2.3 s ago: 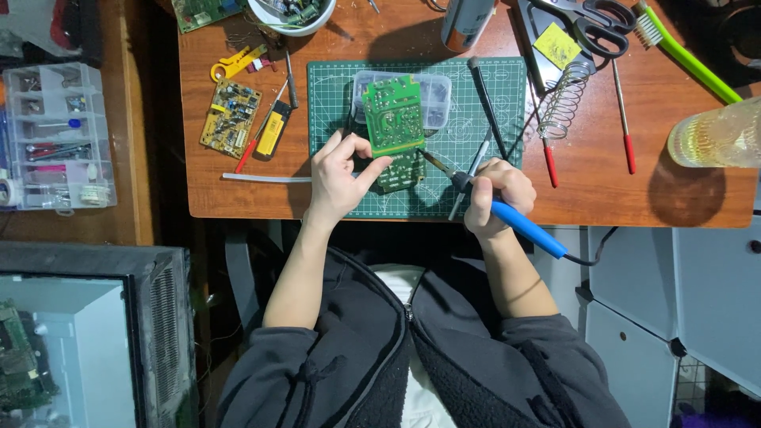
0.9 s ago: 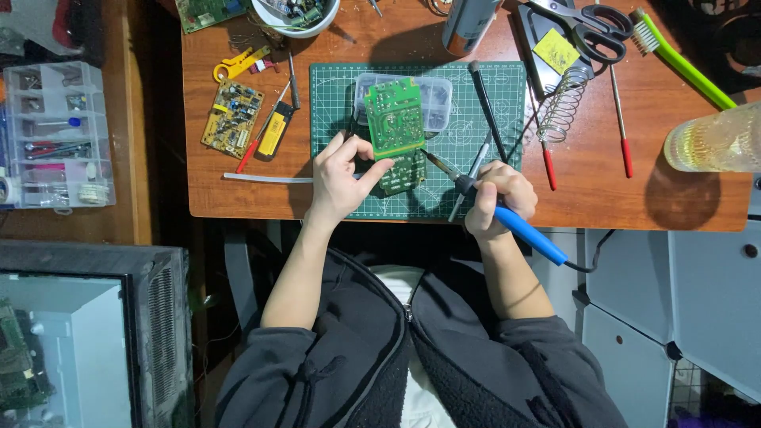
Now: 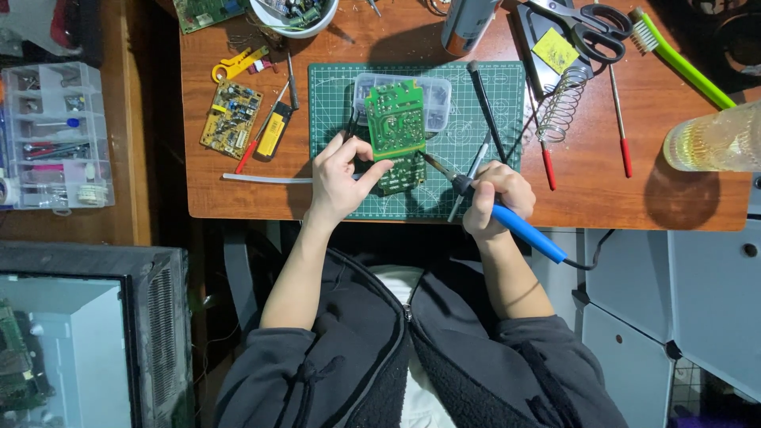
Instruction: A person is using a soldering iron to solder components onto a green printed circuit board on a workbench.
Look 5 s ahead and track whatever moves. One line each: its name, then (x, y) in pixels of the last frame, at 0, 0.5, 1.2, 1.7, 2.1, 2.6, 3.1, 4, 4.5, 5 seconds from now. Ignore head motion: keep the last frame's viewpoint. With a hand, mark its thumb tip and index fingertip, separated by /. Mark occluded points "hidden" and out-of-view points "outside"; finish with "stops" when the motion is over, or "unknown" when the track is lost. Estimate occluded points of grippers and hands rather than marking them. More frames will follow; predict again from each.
blue-handled soldering iron: (492, 207) (494, 206) (499, 209) (510, 203) (516, 195) (507, 186) (506, 173) (484, 216) stops
dark metal tweezers: (350, 128) (349, 128) (349, 128) (341, 139) (337, 143) (342, 146) (340, 150) (338, 156) (350, 146) (352, 148)
left hand: (389, 161)/(371, 162) (388, 160)/(370, 161) (387, 161)/(369, 162) (386, 155)/(370, 154) (378, 147)/(365, 149) (366, 157)/(371, 136) (358, 167)/(363, 143) (345, 157)/(378, 150) (386, 160)/(374, 131) (388, 165)/(378, 139)
right hand: (484, 179)/(475, 191) (489, 179)/(480, 190) (492, 181)/(483, 192) (518, 187)/(505, 191) (532, 178)/(516, 185) (514, 167)/(504, 173) (492, 163)/(507, 159) (477, 193)/(471, 198) stops

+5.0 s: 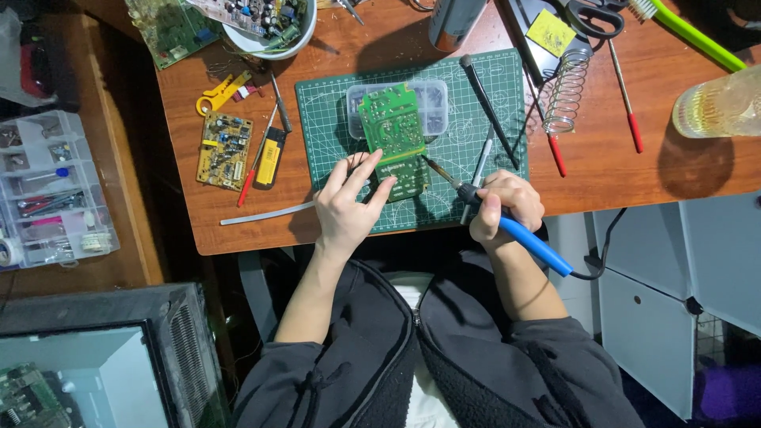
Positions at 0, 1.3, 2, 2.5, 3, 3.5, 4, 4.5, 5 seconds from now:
blue-handled soldering iron: (496, 215) (497, 212) (499, 213) (499, 212) (501, 209) (504, 207) (502, 206) (506, 206) (505, 199)
right hand: (490, 193)/(480, 198) (489, 189)/(482, 197) (491, 190)/(482, 198) (493, 187)/(484, 196) (495, 183)/(487, 193) (500, 182)/(491, 192) (497, 182)/(488, 191) (504, 182)/(492, 190) (503, 174)/(493, 185)

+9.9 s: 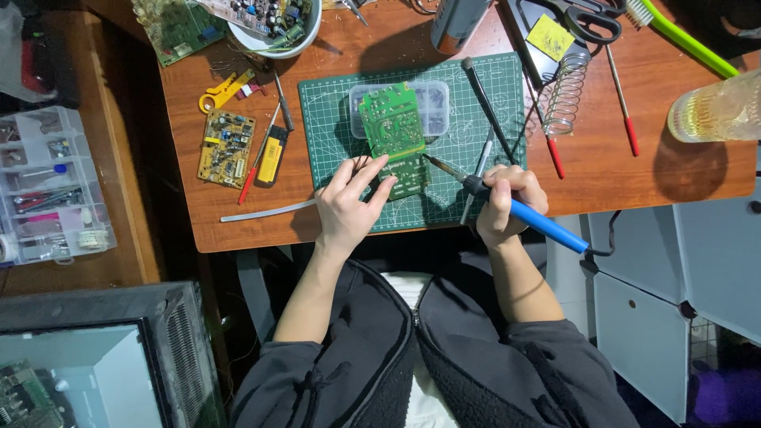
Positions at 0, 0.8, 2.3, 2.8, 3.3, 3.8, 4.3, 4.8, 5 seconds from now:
right hand: (498, 178)/(493, 189) (503, 174)/(494, 184) (492, 184)/(485, 193) (488, 180)/(479, 194) (484, 177)/(477, 193) (484, 177)/(477, 190) (482, 184)/(472, 192) (489, 188)/(475, 191) (486, 190)/(473, 193)

